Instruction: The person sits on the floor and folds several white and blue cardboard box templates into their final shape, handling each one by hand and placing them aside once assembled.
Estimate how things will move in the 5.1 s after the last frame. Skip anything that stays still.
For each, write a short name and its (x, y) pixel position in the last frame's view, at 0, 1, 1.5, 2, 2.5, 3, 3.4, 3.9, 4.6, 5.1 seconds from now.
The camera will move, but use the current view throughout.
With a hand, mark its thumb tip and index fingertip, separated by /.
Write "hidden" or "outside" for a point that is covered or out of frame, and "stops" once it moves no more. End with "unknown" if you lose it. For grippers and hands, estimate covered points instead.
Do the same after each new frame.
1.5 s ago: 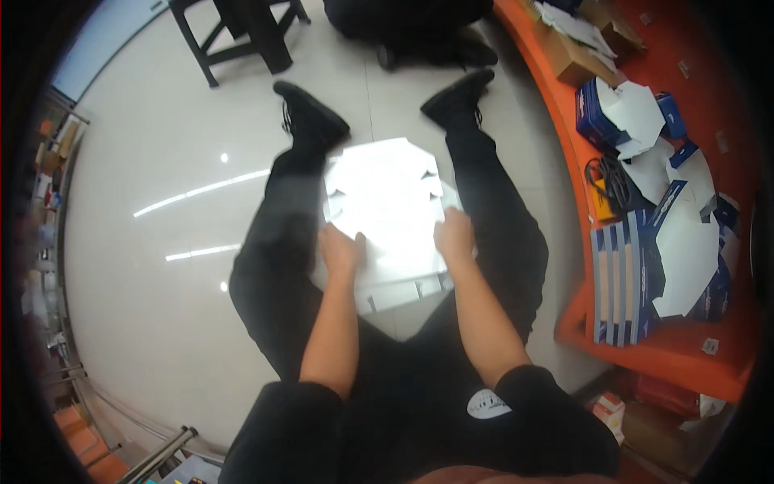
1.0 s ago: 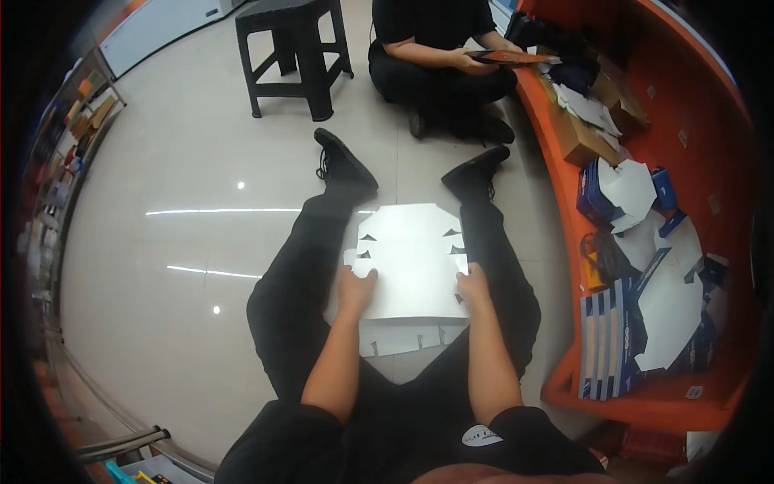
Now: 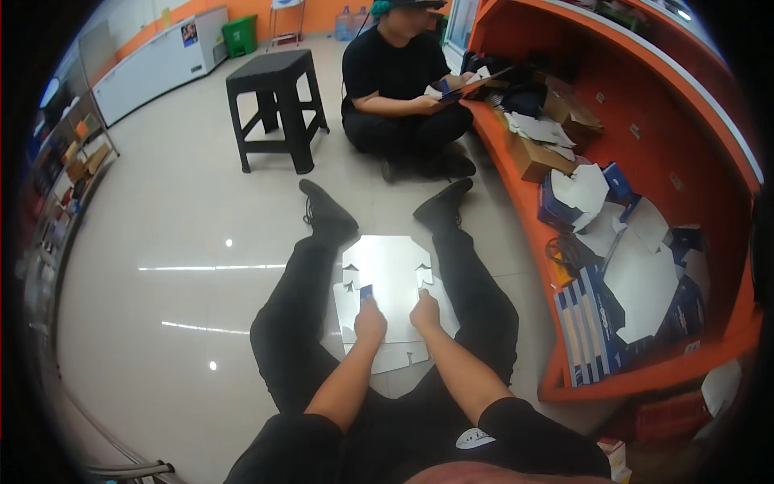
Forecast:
white and blue cardboard box template: (389, 287) (390, 286) (389, 285) (390, 281) (401, 246) (368, 270) (355, 265) (368, 277) (407, 305) (423, 314)
left hand: (375, 308)/(369, 293) (357, 295)/(355, 293) (352, 303)/(346, 296) (364, 282)/(362, 277) (368, 280)/(336, 263) (383, 272)/(388, 268) (371, 291)/(372, 271) (388, 298)/(379, 267) (420, 348)/(425, 343) (414, 313)/(416, 315)
right hand: (417, 301)/(419, 293) (424, 305)/(432, 293) (421, 305)/(436, 294) (433, 280)/(444, 277) (437, 271)/(440, 264) (425, 303)/(414, 291) (413, 314)/(396, 303) (410, 311)/(395, 297) (474, 255)/(470, 249) (440, 295)/(446, 279)

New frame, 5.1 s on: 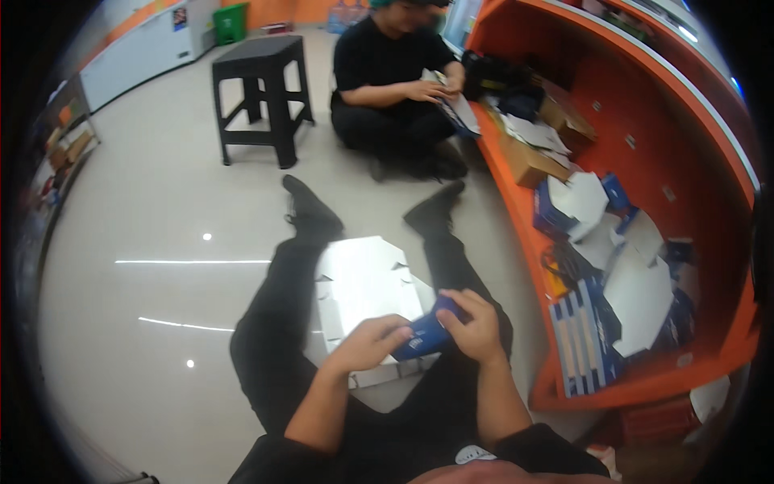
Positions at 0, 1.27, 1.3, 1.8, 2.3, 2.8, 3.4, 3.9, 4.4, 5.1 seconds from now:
white and blue cardboard box template: (417, 329) (409, 323) (409, 323) (404, 308) (406, 300) (415, 300) (424, 299) (390, 249) (385, 265) (378, 298)
left hand: (408, 329)/(409, 330) (391, 337)/(389, 325) (392, 336)/(390, 325) (394, 339)/(394, 327) (404, 333)/(404, 311) (406, 332)/(409, 308) (421, 335)/(417, 308) (368, 305)/(359, 286) (382, 310)/(371, 278) (390, 333)/(380, 302)
right hand: (437, 310)/(442, 293) (432, 329)/(432, 321) (427, 332)/(425, 324) (412, 343)/(411, 340) (418, 331)/(418, 330) (418, 331)/(414, 328) (421, 319)/(419, 304) (502, 263)/(498, 248) (479, 266)/(479, 256) (407, 314)/(415, 296)

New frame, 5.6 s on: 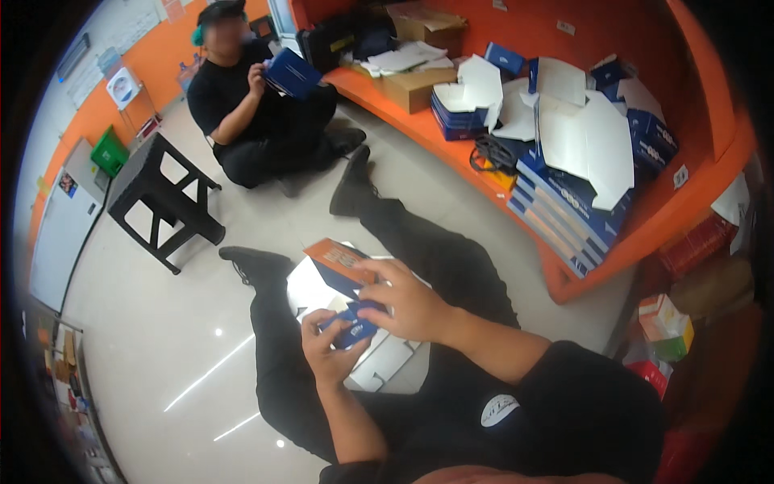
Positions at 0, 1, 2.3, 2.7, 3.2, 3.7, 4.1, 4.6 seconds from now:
white and blue cardboard box template: (348, 296) (508, 56) stops
white and blue cardboard box template: (321, 290) (348, 302) (344, 300) (352, 298) (345, 300) (325, 293) (330, 291) (315, 317)
left hand: (368, 332)/(347, 321) (330, 322)/(302, 316) (360, 329)/(342, 326) (355, 325)/(333, 325) (349, 323)/(335, 326) (338, 292)/(355, 290) (351, 303)/(356, 297) (318, 317)/(322, 306)
right hand: (367, 312)/(365, 298) (377, 266)/(382, 229) (381, 294)/(382, 292) (395, 288)/(396, 284) (389, 295)/(382, 290) (364, 302)/(353, 294) (367, 311)/(365, 277) (380, 323)/(357, 323)

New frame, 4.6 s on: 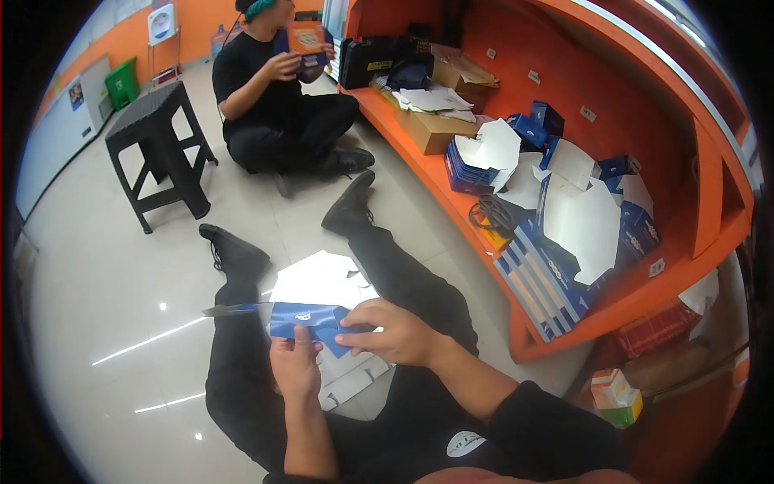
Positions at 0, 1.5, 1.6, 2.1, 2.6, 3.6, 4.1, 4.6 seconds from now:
white and blue cardboard box template: (302, 322) (318, 340) (315, 332) (334, 317) (368, 337) (352, 328) (341, 322) (351, 322)
left hand: (298, 322)/(302, 312) (339, 346)/(328, 327) (344, 343)/(333, 320) (369, 392)/(365, 348) (363, 344)/(366, 342) (338, 340)/(334, 334) (355, 347)/(352, 327) (354, 337)/(341, 302)
right hand: (360, 342)/(341, 337) (375, 365)/(343, 325) (387, 370)/(354, 334) (407, 253)/(388, 253) (378, 340)/(375, 313) (397, 309)/(401, 305) (364, 343)/(365, 339) (352, 314)/(349, 289)

